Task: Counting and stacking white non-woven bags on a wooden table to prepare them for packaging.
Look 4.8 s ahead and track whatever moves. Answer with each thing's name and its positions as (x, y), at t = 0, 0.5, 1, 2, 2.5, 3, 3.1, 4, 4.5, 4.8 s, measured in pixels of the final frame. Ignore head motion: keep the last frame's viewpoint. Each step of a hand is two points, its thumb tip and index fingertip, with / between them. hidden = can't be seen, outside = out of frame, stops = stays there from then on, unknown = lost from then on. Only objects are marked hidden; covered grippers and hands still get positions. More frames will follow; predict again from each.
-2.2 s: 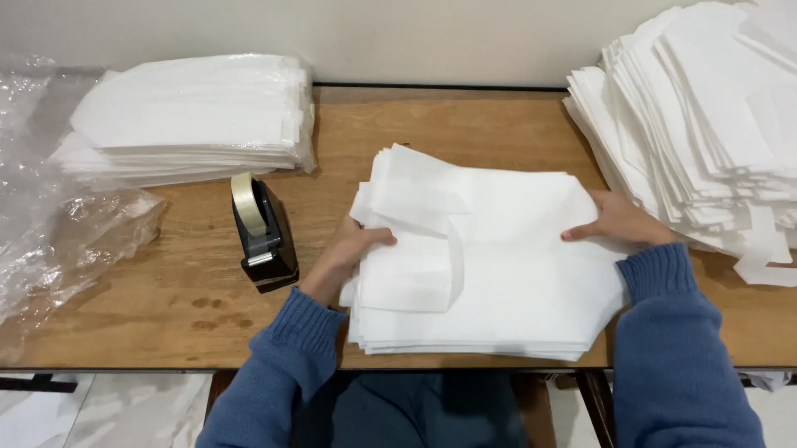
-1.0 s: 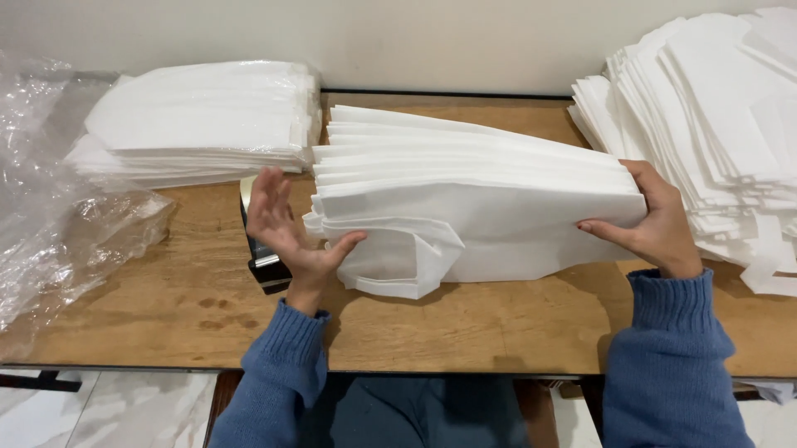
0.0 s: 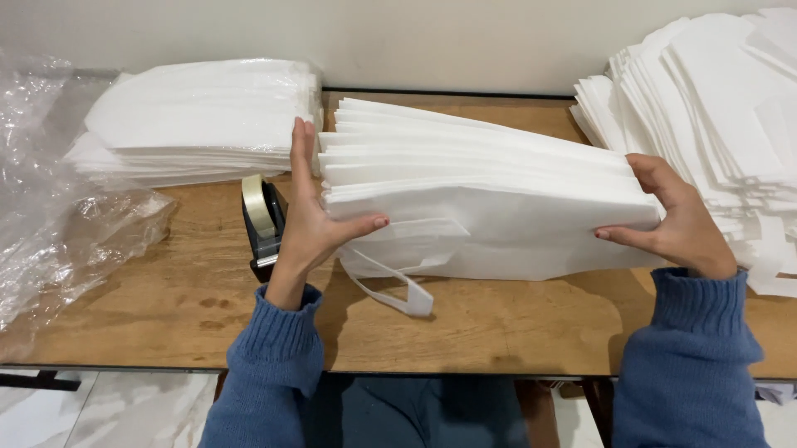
stack of white non-woven bags: (483, 199) (481, 201) (484, 203) (471, 191) (476, 195) (477, 187) (478, 189) (474, 191) (456, 197) (459, 187)
left hand: (387, 218)/(295, 118) (376, 192)/(319, 114) (378, 193)/(346, 141) (342, 184)/(319, 119) (346, 242)/(313, 136) (344, 229)/(308, 172) (323, 212)/(307, 183) (385, 218)/(338, 164) (375, 218)/(343, 186) (392, 232)/(357, 195)
right hand: (602, 234)/(623, 158) (588, 222)/(594, 172) (592, 221)/(615, 156) (610, 207)/(621, 208) (607, 201)/(623, 198) (606, 199)/(621, 196) (605, 199)/(621, 195) (618, 219)/(650, 179) (595, 226)/(624, 184) (586, 222)/(609, 193)

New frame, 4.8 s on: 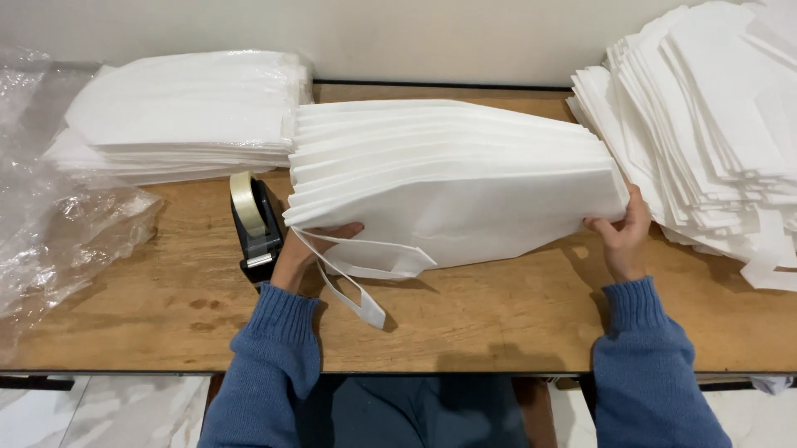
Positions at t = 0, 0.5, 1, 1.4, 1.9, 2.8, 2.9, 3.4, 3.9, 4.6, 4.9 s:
stack of white non-woven bags: (455, 183) (457, 185) (455, 179) (452, 177) (459, 171) (435, 199) (436, 200) (436, 200) (434, 199) (424, 150) (417, 134)
left hand: (385, 232)/(349, 193) (359, 218)/(344, 179) (363, 209)/(346, 170) (366, 208)/(345, 171) (362, 185)/(353, 162) (361, 166)/(315, 121) (373, 196)/(346, 146) (375, 310)/(383, 291) (381, 314)/(380, 293) (401, 242)/(388, 232) (403, 217)/(390, 210)
right hand: (584, 218)/(607, 188) (574, 230)/(631, 150) (610, 204)/(608, 173) (606, 199)/(609, 191) (586, 152)/(606, 149) (531, 166)/(550, 163) (523, 187)/(542, 155) (482, 301)/(480, 295) (494, 309)/(483, 294) (475, 239)/(469, 227) (465, 214)/(458, 199)

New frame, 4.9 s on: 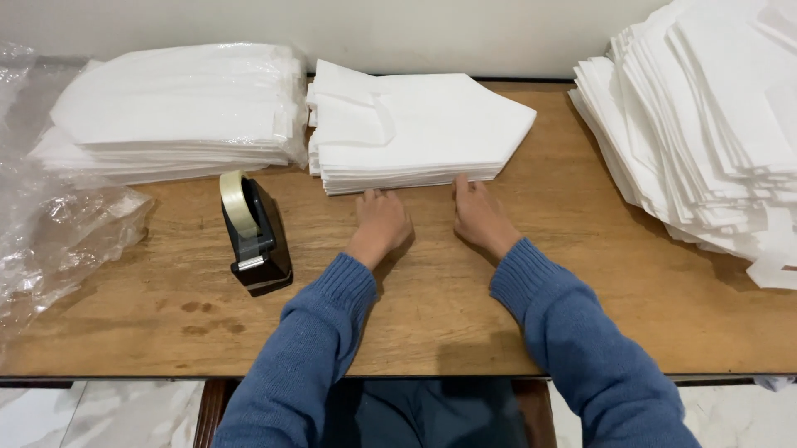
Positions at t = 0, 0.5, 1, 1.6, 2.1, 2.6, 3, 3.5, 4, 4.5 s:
stack of white non-woven bags: (415, 128) (411, 114) (409, 105) stops
left hand: (401, 213)/(387, 206) (394, 193)/(383, 189) (381, 178)/(376, 172) (364, 176)/(358, 169) (360, 171)/(359, 169) (363, 174)/(362, 161) (366, 178)/(366, 168) (364, 175)/(361, 148) (420, 180)/(426, 154) (630, 199)/(646, 175)
right hand: (464, 211)/(457, 195) (452, 198)/(448, 177) (446, 189)/(441, 174) (451, 178)/(454, 170) (452, 174)/(453, 168) (454, 174)/(456, 166) (454, 173)/(454, 167) (451, 173)/(453, 155) (467, 179)/(466, 167) (716, 160)/(742, 135)

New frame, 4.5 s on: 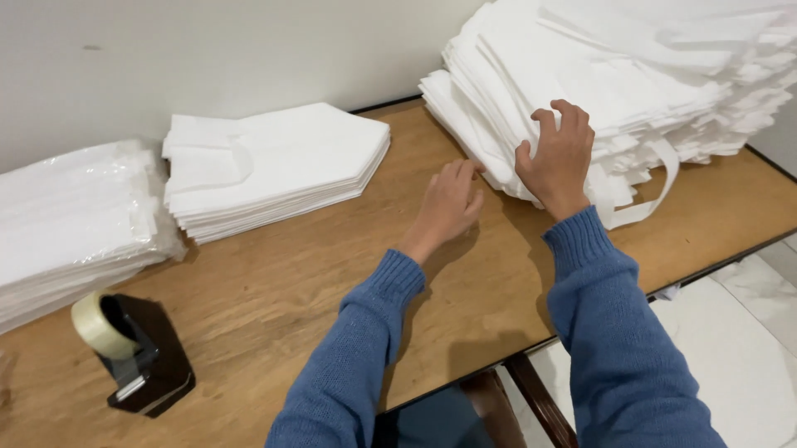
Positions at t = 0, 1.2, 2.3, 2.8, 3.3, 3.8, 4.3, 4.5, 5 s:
black tape dispenser: (137, 355) (137, 355) (137, 355) (137, 355) (126, 350) (104, 335) (95, 298) (99, 298) (119, 322)
white non-woven bag: hidden (369, 283) (335, 290) (348, 279) stops
left hand: (478, 196)/(482, 172) (330, 265)/(346, 225) (312, 270)/(287, 254) (261, 275)/(230, 264) (248, 281)/(217, 268) (266, 272)/(232, 262) (252, 292)/(218, 271) (255, 293)/(217, 275) (245, 279)/(198, 260)
right hand: (528, 145)/(536, 120) (369, 271)/(359, 232) (353, 256)/(348, 254) (362, 250)/(358, 248) (163, 369)/(158, 348) (93, 365)/(100, 337) (77, 298)/(82, 279) (82, 300)/(83, 281) (119, 356)/(103, 328)

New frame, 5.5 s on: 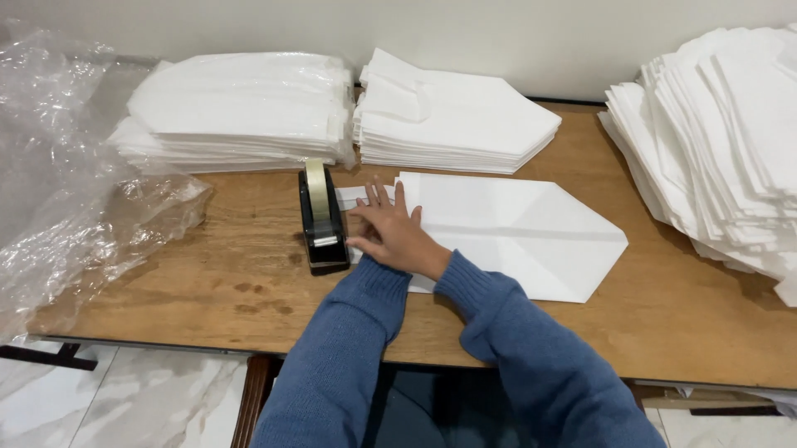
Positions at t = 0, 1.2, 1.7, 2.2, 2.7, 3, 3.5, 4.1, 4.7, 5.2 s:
white non-woven bag: hidden outside (551, 230) (500, 236) (504, 238) (511, 236) (512, 237) (513, 237) (519, 240) (519, 240)
left hand: (413, 218)/(403, 190) (628, 198)/(609, 189) (469, 194)/(490, 181) (504, 257)/(508, 235) (477, 250)/(481, 229) (448, 221)/(435, 197) (395, 197)/(364, 181) (450, 216)/(426, 193) (591, 253)/(580, 222) (636, 232)/(620, 213)
right hand: (348, 246)/(350, 215) (681, 201)/(686, 185) (569, 224)/(550, 194) (507, 254)/(504, 224) (498, 249)/(507, 220) (509, 247)/(516, 219) (513, 248)/(521, 220) (515, 250)/(521, 220) (601, 194)/(619, 167) (720, 165)/(720, 161)

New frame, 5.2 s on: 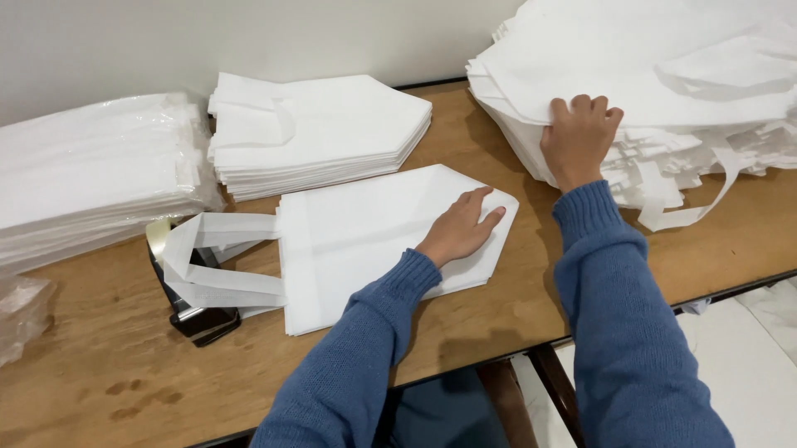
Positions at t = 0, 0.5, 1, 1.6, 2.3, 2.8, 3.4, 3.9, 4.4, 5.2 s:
white non-woven bag: (629, 65) (518, 67) (371, 217) (332, 228) (379, 247) (390, 235) (378, 243) (383, 240) stops
white non-woven bag: hidden hidden hidden hidden hidden hidden hidden (608, 67) (642, 71) (420, 177)
left hand: (499, 208)/(488, 189) (409, 176)/(348, 141) (296, 218)/(276, 207) (307, 265)/(307, 282) (319, 290)/(296, 274) (274, 290)/(255, 287) (375, 270)/(360, 236) (408, 291)/(397, 258) (493, 253)/(489, 229) (397, 217)/(382, 190)
right hand: (563, 121)/(561, 117) (679, 45)/(723, 2) (529, 44)/(519, 25) (519, 125)/(496, 93) (496, 205)/(506, 199) (515, 182)/(515, 174) (454, 196)/(463, 171) (415, 222)/(420, 197) (581, 153)/(607, 129) (405, 222)/(400, 186)

